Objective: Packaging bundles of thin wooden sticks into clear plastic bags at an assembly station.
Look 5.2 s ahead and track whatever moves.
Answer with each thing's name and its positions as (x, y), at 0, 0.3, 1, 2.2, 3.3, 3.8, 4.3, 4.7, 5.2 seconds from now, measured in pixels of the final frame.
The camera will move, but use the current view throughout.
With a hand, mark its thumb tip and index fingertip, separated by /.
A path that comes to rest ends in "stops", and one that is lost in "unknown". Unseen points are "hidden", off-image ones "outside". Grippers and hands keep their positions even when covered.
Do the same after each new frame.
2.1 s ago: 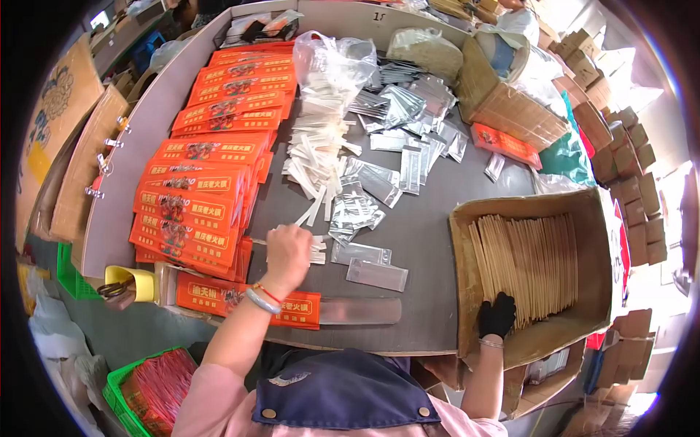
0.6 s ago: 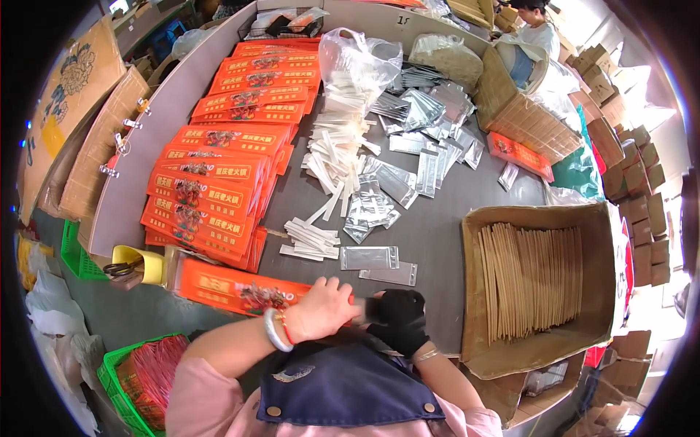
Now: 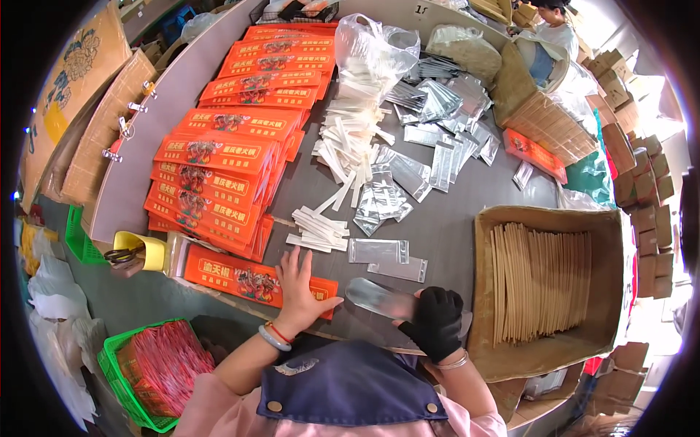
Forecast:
flat metal guide blade: (392, 303) (369, 311) (385, 303) (385, 303) (387, 311) (371, 302) stops
orange printed sleeve: (258, 282) (258, 282) (258, 282) (268, 286) (213, 153) stops
pair of wooden chopsticks: hidden hidden (499, 272) (376, 299) hidden hidden hidden hidden hidden
pair of wooden chopsticks: hidden hidden hidden hidden hidden hidden (499, 271) (523, 260) (449, 258)
clear silvery packet: (378, 251) (378, 251) (382, 252) (375, 302) hidden hidden hidden hidden hidden
clear silvery packet: (398, 269) (398, 269) (398, 269) (398, 269) (398, 269) (398, 269) (398, 269) (413, 264) (415, 272)
white wrapped toothpick: hidden hidden hidden hidden hidden hidden hidden (353, 249) (370, 249)
left hand: (339, 299)/(310, 252) (339, 302)/(312, 255) (363, 244)/(359, 242) (343, 318)/(353, 283) (336, 300)/(309, 255) (318, 241)/(316, 235) (328, 230)/(326, 226) (395, 269)/(390, 262) (394, 281)/(394, 272)
right hand: (398, 324)/(420, 297) (358, 327)/(375, 301) (492, 313)/(499, 312) (407, 308)/(410, 299) (389, 330)/(405, 298) (490, 299)/(503, 294) (498, 311)/(504, 309) (515, 302)/(514, 298) (473, 298)/(470, 291)

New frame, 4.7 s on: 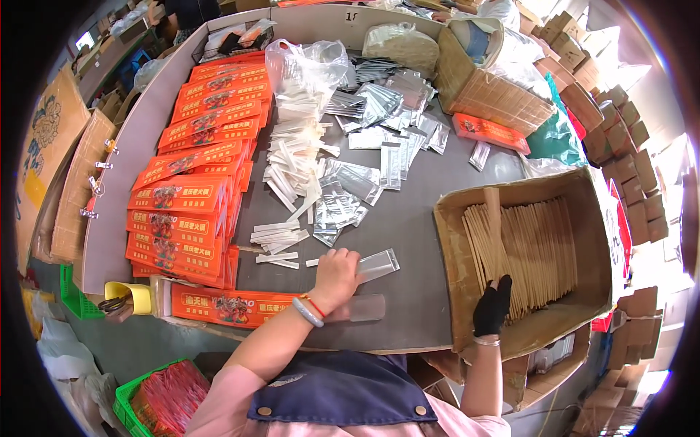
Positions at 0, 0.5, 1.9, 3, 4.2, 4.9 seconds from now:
stack of empty orange sleeves: (491, 132) (491, 132) (491, 132) (491, 132) (496, 122) (355, 260)
pile of filled orange sleeves: (177, 229) (177, 229) (177, 229) (209, 148) (203, 128) (196, 173)
pair of wooden chopsticks: (494, 238) (414, 253) (335, 301) hidden hidden hidden
white wrapped toothpick: (313, 262) (329, 260) stops
left hand: (363, 273)/(357, 267) (364, 285)/(362, 276) (332, 323)/(332, 291) (241, 179)/(218, 127) (229, 183)/(227, 140) (359, 289)/(363, 262)
right hand: (495, 281)/(495, 278) (447, 287)/(442, 280) (335, 318)/(339, 303) (431, 199)/(445, 175) (505, 123)/(496, 120) (382, 287)/(387, 272)

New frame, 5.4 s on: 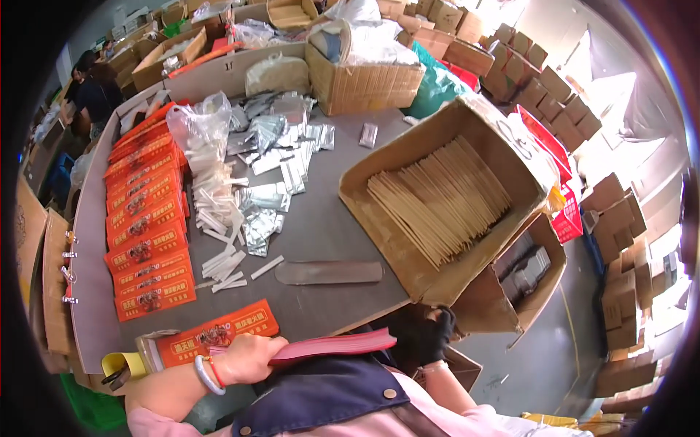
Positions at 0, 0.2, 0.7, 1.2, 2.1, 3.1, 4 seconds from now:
stack of empty orange sleeves: (306, 347) (277, 338) (204, 320) (224, 331) (227, 333) (225, 331) (204, 337)
left hand: (276, 363)/(281, 342) (237, 356)/(247, 341) (175, 339)/(177, 320) (212, 360)/(221, 347) (234, 357)/(215, 323) (247, 358)/(233, 305) (235, 346)/(229, 308)
right hand: (424, 322)/(427, 319) (449, 363)/(453, 355) (291, 295)/(271, 299) (297, 316)/(288, 305) (289, 302)/(295, 289) (286, 291)/(295, 289) (272, 324)/(269, 305)

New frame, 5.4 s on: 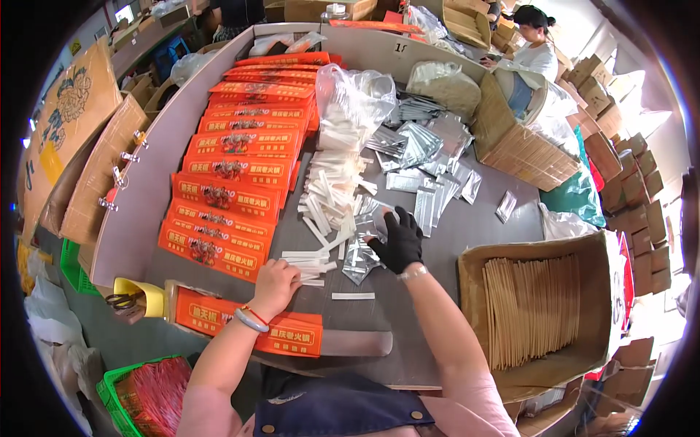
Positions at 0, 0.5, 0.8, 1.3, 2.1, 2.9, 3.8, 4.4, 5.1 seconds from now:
flat metal guide blade: (352, 343) (352, 343) (352, 343) (352, 343) (352, 343) (352, 343) (372, 339) stops
orange printed sleeve: (247, 322) (247, 322) (247, 322) (247, 322) (247, 322) (261, 328) (214, 224) stops
pair of wooden chopsticks: hidden hidden (490, 297) (511, 291) (446, 302) (362, 338) hidden hidden hidden
bunch of silvery packets: (370, 243) (386, 274) stops
clear silvery packet: hidden hidden hidden (370, 293) (345, 303) (355, 337) hidden hidden hidden
clear silvery packet: hidden hidden hidden hidden hidden (372, 298) (372, 298) (372, 298) (361, 334)
white wrapped toothpick: hidden hidden (389, 297) (374, 277) (348, 281) (348, 280) (348, 280) (354, 277) (358, 329)
left hand: (299, 285)/(297, 278) (297, 279)/(294, 277) (369, 292)/(375, 282) (363, 294)/(364, 272) (336, 318)/(333, 299) (332, 355)/(340, 324) (320, 335)/(294, 297) (342, 284)/(338, 277) (349, 335)/(351, 324)
right hand: (366, 246)/(382, 216) (443, 294)/(457, 275) (486, 332)/(494, 330) (495, 322)/(495, 322) (452, 330)/(450, 322) (394, 342)/(396, 333) (391, 358)/(404, 329) (480, 331)/(493, 327) (489, 336)/(493, 334)

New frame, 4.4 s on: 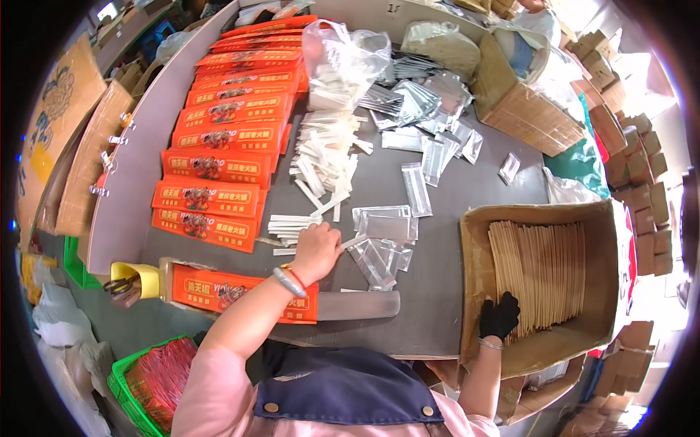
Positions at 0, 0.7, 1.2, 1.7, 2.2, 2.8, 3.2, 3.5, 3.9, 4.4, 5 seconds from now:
flat metal guide blade: (357, 305) (357, 305) (357, 305) (357, 305) (357, 305) (383, 295) (356, 308) (360, 302) stops
orange printed sleeve: (243, 295) (243, 295) (245, 294) (245, 294) (263, 298) (205, 206) stops
orange printed sleeve: hidden hidden hidden hidden hidden (244, 292) (244, 292) (244, 292) (244, 292) (244, 292) (260, 296)
pair of wooden chopsticks: hidden (488, 276) (393, 316) (398, 306) (361, 298) hidden hidden hidden hidden hidden hidden
pair of wooden chopsticks: hidden hidden hidden hidden hidden hidden hidden hidden (486, 269) (518, 255) (359, 301)
bunch of silvery packets: (384, 238) (384, 238) (384, 238) (384, 238) (384, 238) (384, 238) (384, 238) (384, 238) (384, 238) (390, 214) (390, 214)
clear silvery packet: (372, 263) (362, 301) (354, 305) (354, 305) (358, 298) hidden hidden hidden hidden hidden hidden
clear silvery packet: hidden (386, 265) (386, 265) (386, 265) (386, 265) (386, 265) (386, 265) (386, 265) (388, 263) (380, 247) (357, 304)
white wrapped toothpick: (353, 241) (358, 297) (345, 309) (345, 309) hidden hidden hidden hidden hidden hidden hidden
white wrapped toothpick: hidden (297, 250) (297, 250) (297, 250) (297, 250) (297, 250) (297, 250) (301, 251) (392, 259) (384, 238) hidden
left hand: (341, 249)/(337, 242) (349, 303)/(350, 291) (319, 324)/(325, 294) (318, 325)/(321, 288) (337, 319)/(342, 283) (302, 285)/(287, 250) (321, 305)/(293, 262) (295, 259)/(290, 247) (382, 265)/(375, 263) (370, 248)/(362, 240) (330, 323)/(334, 286)
right hand: (486, 300)/(499, 297) (494, 306)/(499, 304) (410, 322)/(406, 309) (422, 315)/(414, 305) (383, 304)/(388, 294) (397, 316)/(415, 287) (352, 328)/(364, 295) (416, 298)/(433, 276) (495, 304)/(500, 300) (501, 290)/(497, 289) (386, 307)/(384, 298)

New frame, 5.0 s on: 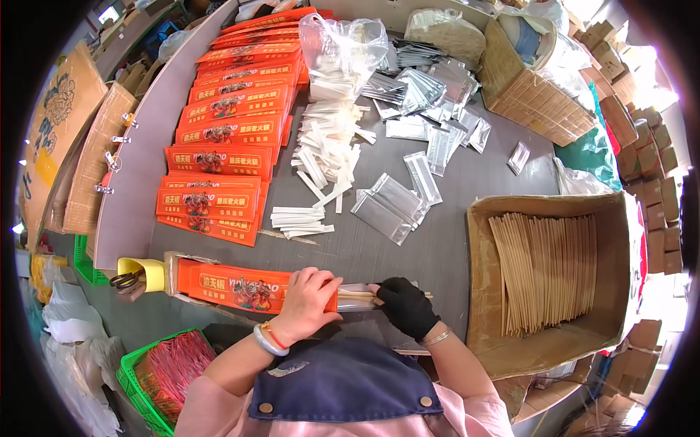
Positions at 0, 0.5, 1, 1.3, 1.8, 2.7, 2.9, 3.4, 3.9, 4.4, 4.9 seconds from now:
flat metal guide blade: (363, 299) (365, 293) (366, 231) (380, 288) (339, 295) (377, 289) (377, 289) (377, 289) (377, 289) (373, 282) (330, 298)
orange printed sleeve: (260, 291) (261, 288) (196, 230) stops
orange printed sleeve: hidden hidden (246, 286) (246, 286) (246, 286) (246, 286) (246, 286) (248, 287) (264, 288) (199, 209) (199, 209)
pair of wooden chopsticks: hidden hidden hidden hidden hidden (496, 261) (498, 260) (398, 296) hidden hidden hidden
clear silvery packet: hidden hidden hidden hidden (382, 218) (382, 239) (371, 294) (362, 293) hidden hidden hidden
white wrapped toothpick: hidden hidden hidden (379, 222) (379, 222) (378, 235) (367, 286) (366, 289) hidden hidden hidden
left hand: (331, 317)/(334, 279) (330, 305)/(345, 290) (312, 293)/(299, 261) (322, 296)/(292, 259) (320, 300)/(294, 255) (366, 252)/(360, 239) (354, 300)/(350, 284) (320, 315)/(317, 277) (338, 302)/(346, 267) (296, 274)/(280, 242) (319, 298)/(296, 260)
right hand: (388, 300)/(386, 290) (371, 306)/(376, 273) (374, 281)/(382, 261) (399, 311)/(411, 280) (347, 314)/(352, 280) (505, 293)/(510, 289) (506, 291)/(513, 286) (420, 303)/(412, 290) (357, 301)/(364, 278) (396, 304)/(415, 274) (339, 317)/(346, 282)

